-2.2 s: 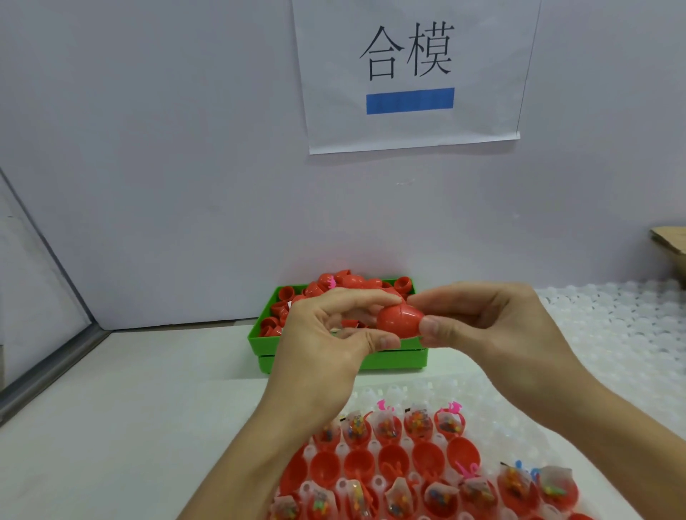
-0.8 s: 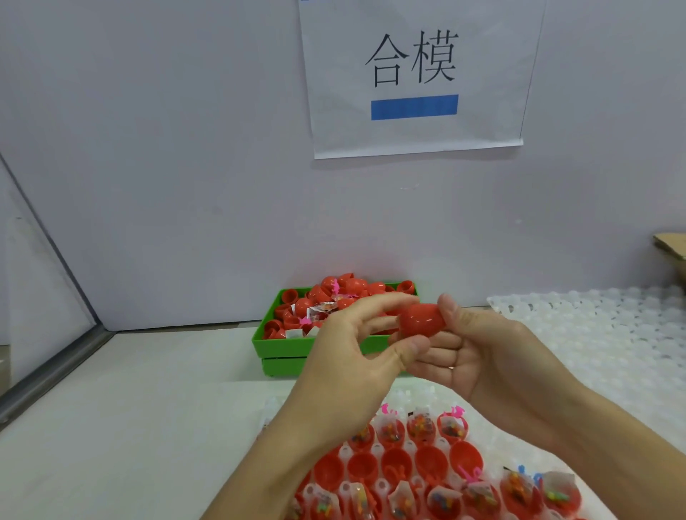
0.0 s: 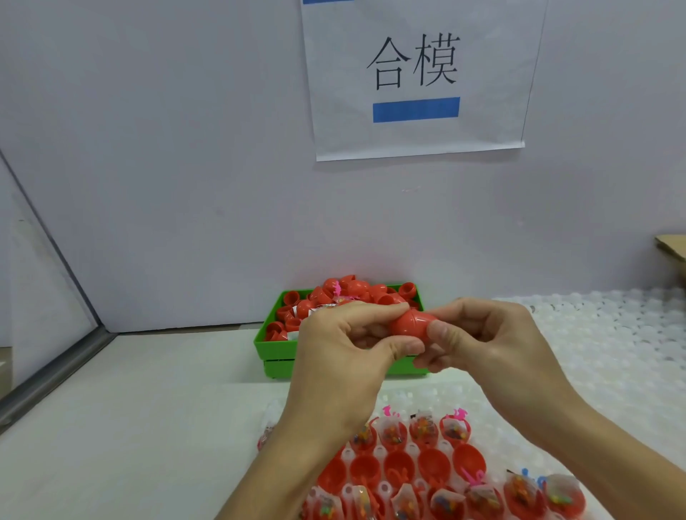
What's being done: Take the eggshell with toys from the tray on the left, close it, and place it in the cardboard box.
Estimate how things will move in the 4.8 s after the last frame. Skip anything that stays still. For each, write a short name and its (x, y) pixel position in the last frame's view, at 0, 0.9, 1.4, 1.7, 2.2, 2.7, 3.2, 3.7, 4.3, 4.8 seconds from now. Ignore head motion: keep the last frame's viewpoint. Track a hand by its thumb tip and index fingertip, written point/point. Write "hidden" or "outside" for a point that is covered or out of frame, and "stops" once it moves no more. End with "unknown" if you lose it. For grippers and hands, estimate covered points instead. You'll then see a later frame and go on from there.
red plastic toy egg: (413, 327) (414, 340) (418, 342) (418, 346) (406, 322) (410, 319) (410, 319) (401, 308) (404, 314) (406, 317)
left hand: (421, 343)/(418, 302) (439, 358)/(435, 330) (420, 326)/(435, 308) (415, 324)/(435, 310) (384, 303)/(415, 295) (410, 328)/(414, 300) (404, 317)/(410, 306) (387, 301)/(415, 303) (433, 333)/(411, 285) (426, 340)/(415, 279)
right hand: (425, 327)/(416, 326) (414, 334)/(386, 326) (414, 317)/(376, 336) (419, 322)/(380, 338) (418, 334)/(396, 307) (423, 332)/(409, 304) (423, 318)/(409, 299) (415, 325)/(412, 296) (413, 334)/(389, 316) (420, 322)/(393, 323)

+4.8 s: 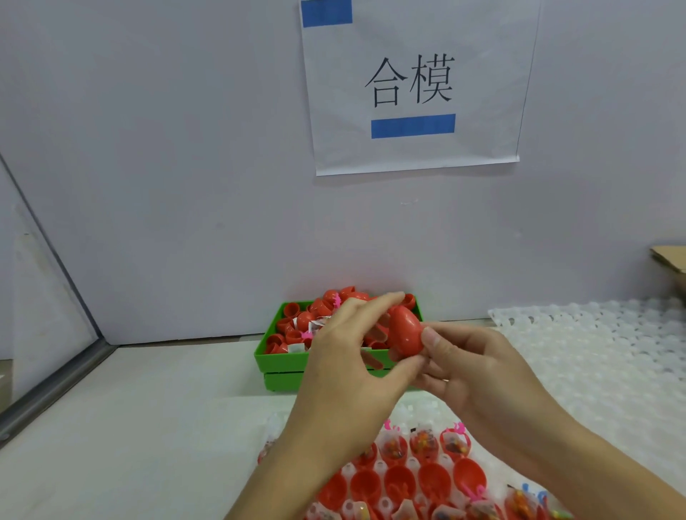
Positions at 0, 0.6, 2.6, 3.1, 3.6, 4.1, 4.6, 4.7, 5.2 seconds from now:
red plastic egg with pink toy: (462, 460) (462, 460) (462, 460) (462, 460) (462, 460) (462, 460) (462, 451) (468, 441) (419, 413)
left hand: (425, 354)/(414, 293) (419, 358)/(415, 324) unknown

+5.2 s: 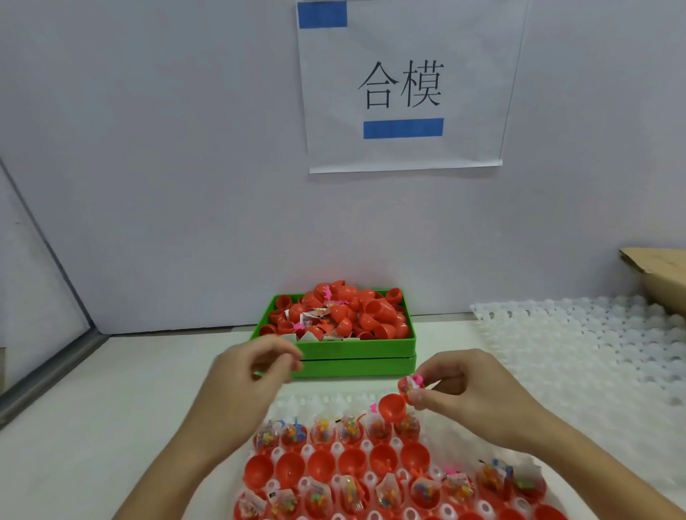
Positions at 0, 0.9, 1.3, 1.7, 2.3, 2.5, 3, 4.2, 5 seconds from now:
red plastic egg with pink toy: (402, 398) (372, 382) (374, 385) (374, 384) (374, 383) (375, 383) (376, 382) (374, 369) (378, 380)
left hand: (285, 359)/(301, 362) (369, 398)/(384, 367) (370, 402)/(392, 361) (373, 402)/(394, 358) (373, 401)/(392, 361) (371, 401)/(392, 378) (372, 397)/(392, 379) (366, 373)/(368, 350) (379, 377)/(393, 368)
right hand: (407, 397)/(413, 390) (377, 390)/(377, 366) (379, 395)/(378, 369) (386, 368)/(376, 363) (387, 366)/(377, 365) (390, 364)/(378, 366) (387, 362)/(378, 366) (383, 383)/(382, 364) (381, 393)/(383, 367)

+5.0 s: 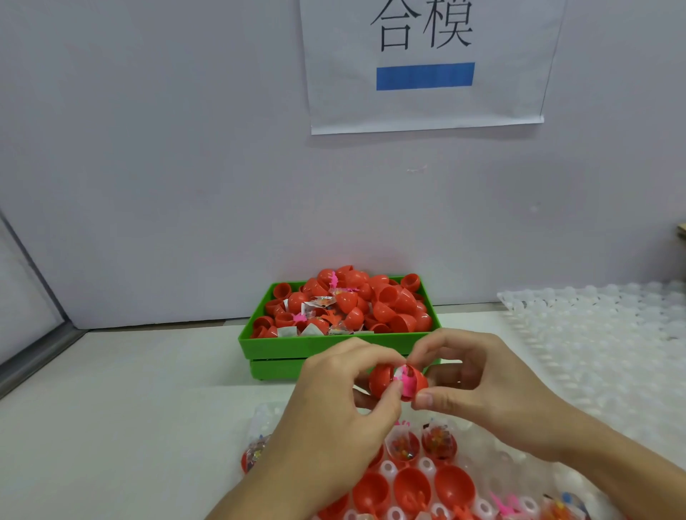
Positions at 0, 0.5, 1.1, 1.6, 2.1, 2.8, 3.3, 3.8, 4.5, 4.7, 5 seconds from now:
left hand: (403, 379)/(423, 368) (412, 383)/(419, 368) (408, 402)/(415, 370) (408, 398)/(407, 354) (404, 401)/(398, 353) (407, 402)/(398, 355) (406, 402)/(403, 364) (411, 407)/(403, 357) (408, 390)/(403, 353) (408, 389)/(407, 353) (414, 386)/(405, 347)
right hand: (407, 400)/(407, 367) (407, 397)/(402, 365) (414, 399)/(398, 366) (412, 387)/(395, 365) (415, 388)/(395, 362) (420, 391)/(399, 366) (415, 396)/(398, 373) (420, 402)/(403, 368) (419, 398)/(403, 362) (422, 390)/(404, 360) (421, 384)/(402, 356)

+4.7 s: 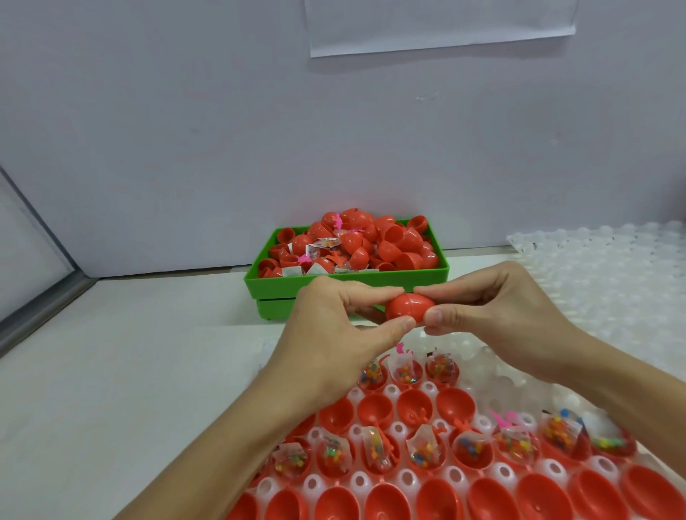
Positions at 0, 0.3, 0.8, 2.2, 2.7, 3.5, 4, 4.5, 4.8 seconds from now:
red plastic egg with pink toy: (409, 309) (411, 306) (410, 309) (409, 315) (408, 310) (400, 291) (403, 281) (405, 286) (403, 296)
left hand: (413, 318)/(412, 285) (419, 314)/(410, 278) (416, 316)/(413, 283) (425, 338)/(428, 288) (440, 347)/(421, 278) (412, 316)/(411, 252) (408, 300)/(409, 255) (409, 303)/(408, 256) (391, 306)/(404, 267)
right hand: (427, 318)/(410, 290) (426, 312)/(408, 287) (425, 316)/(408, 291) (419, 314)/(395, 293) (416, 331)/(387, 291) (415, 304)/(389, 265) (418, 280)/(401, 263) (418, 288)/(405, 270) (410, 296)/(400, 280)

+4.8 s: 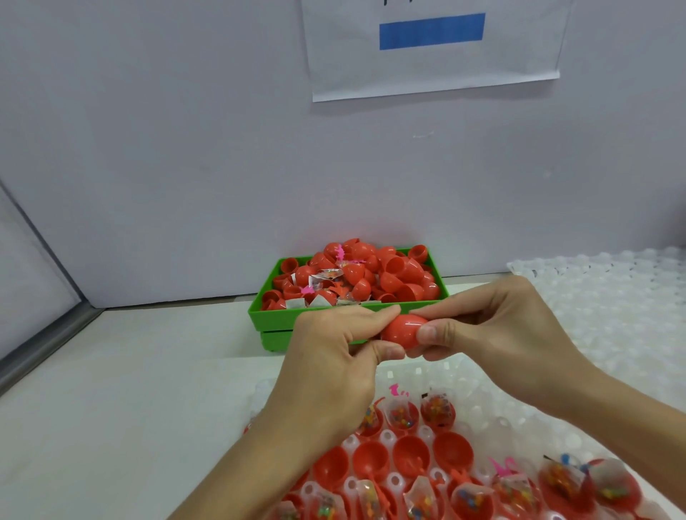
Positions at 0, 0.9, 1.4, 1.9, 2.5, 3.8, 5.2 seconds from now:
red plastic egg with pink toy: (405, 332) (403, 329) (404, 328) (413, 338) (401, 313) (388, 305) (397, 291)
left hand: (394, 341)/(405, 302) (397, 333)/(411, 308) (446, 364)/(429, 310) (422, 332)/(438, 304) (379, 294)/(411, 288) (386, 306)/(393, 303) (400, 309)/(404, 263)
right hand: (411, 333)/(402, 317) (411, 327)/(400, 319) (401, 337)/(380, 315) (412, 344)/(373, 312) (411, 322)/(390, 302) (403, 320)/(395, 281) (426, 302)/(405, 279)

